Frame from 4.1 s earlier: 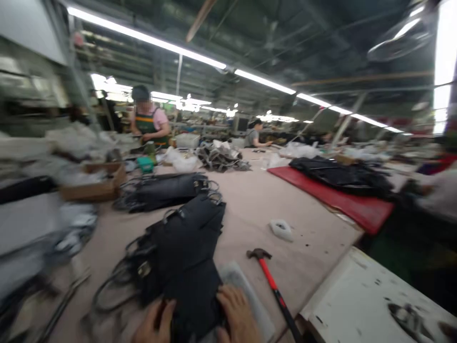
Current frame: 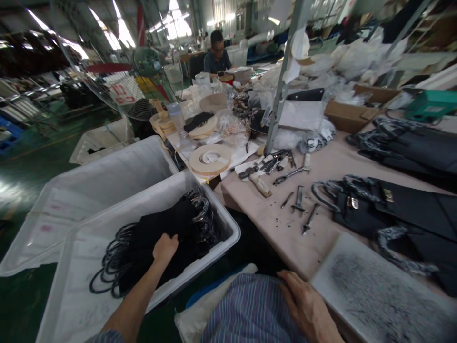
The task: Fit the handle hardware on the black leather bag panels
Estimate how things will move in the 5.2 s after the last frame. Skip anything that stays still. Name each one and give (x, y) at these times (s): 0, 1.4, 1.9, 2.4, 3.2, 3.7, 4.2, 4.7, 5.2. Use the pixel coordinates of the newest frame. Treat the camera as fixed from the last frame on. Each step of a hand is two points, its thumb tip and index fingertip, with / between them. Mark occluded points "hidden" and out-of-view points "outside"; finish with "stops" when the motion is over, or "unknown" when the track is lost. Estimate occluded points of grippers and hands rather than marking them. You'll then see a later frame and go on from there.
black leather bag panel with handles and clasp: (418, 212) (418, 212) (418, 212) (418, 212) (444, 207) outside (434, 262) (442, 267) (434, 265)
right hand: (282, 282)/(274, 274) (275, 283)/(271, 274) (388, 320)/(369, 300) outside outside outside outside outside outside

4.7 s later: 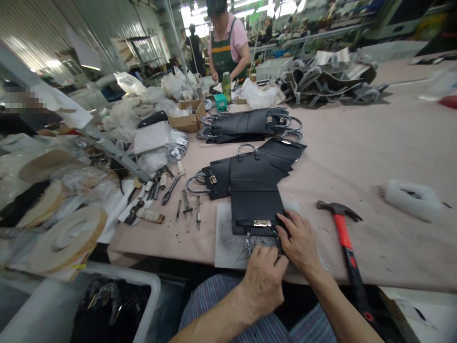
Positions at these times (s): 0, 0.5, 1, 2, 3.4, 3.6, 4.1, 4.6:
wide two-prong metal punch: (186, 204) (186, 204) (187, 205) (215, 217) (223, 221) (225, 221) (222, 223) (227, 218)
left hand: (280, 276)/(287, 265) (241, 234)/(244, 232) (194, 201)/(186, 202) (223, 221)/(221, 215) (235, 223)/(234, 218) (236, 222)/(235, 218) (234, 223)/(235, 220) (237, 219)/(239, 217)

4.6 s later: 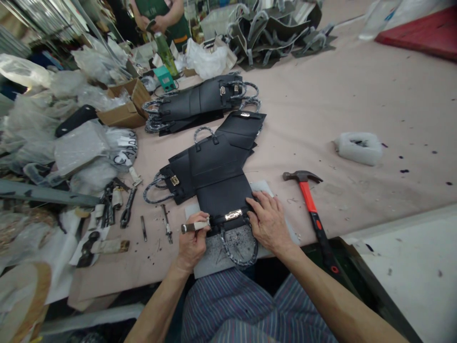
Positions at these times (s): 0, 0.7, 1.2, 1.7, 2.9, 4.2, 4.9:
red and black claw hammer: (313, 215) (310, 209) (307, 205) (274, 239) (318, 212) stops
wide two-prong metal punch: (195, 227) (205, 221) (206, 217) (207, 219) (202, 233) (234, 211) (235, 209)
left hand: (206, 225)/(207, 222) (207, 226)/(211, 223) (208, 226)/(212, 220) (209, 226)/(213, 221) (210, 226)/(210, 223) (247, 212)/(247, 207) (247, 211)/(247, 206)
right hand: (251, 212)/(247, 200) (313, 220)/(314, 219) (288, 233)/(291, 236) (268, 271)/(278, 264) (256, 215)/(250, 200) (260, 217)/(254, 202) (261, 217)/(255, 202)

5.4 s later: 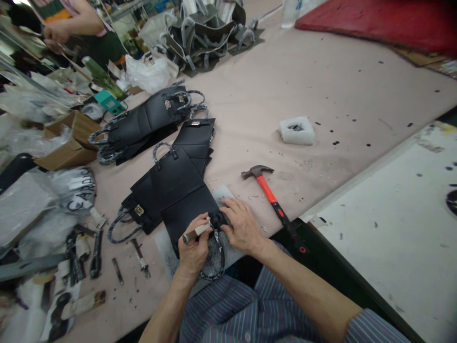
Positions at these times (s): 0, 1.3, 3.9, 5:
wide two-prong metal punch: (197, 232) (203, 224) (172, 216) (125, 281)
left hand: (209, 228)/(208, 224) (211, 225)/(212, 222) (181, 220)/(187, 218) (150, 265)/(154, 263)
right hand: (225, 226)/(218, 212) (238, 216)/(234, 203) (221, 234)/(211, 217) (220, 233)/(213, 217)

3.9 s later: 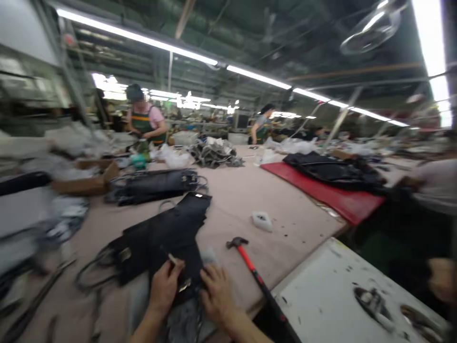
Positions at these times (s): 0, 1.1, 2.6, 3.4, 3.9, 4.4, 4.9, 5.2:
wide two-prong metal punch: (171, 258) outside stops
narrow metal punch with taped band: (96, 314) (96, 314) (96, 314) (96, 314) (96, 314) (89, 324) (136, 295) (145, 286)
left hand: (180, 263)/(180, 266) (122, 319)/(120, 323) (145, 318)/(165, 309) outside/(168, 307) (97, 314)/(88, 323) (100, 320)/(96, 320) (145, 294)/(140, 288) (157, 286)/(152, 285)
right hand: (202, 296)/(197, 273) (202, 293)/(199, 273) (201, 290)/(198, 295) (205, 295)/(188, 287) stops

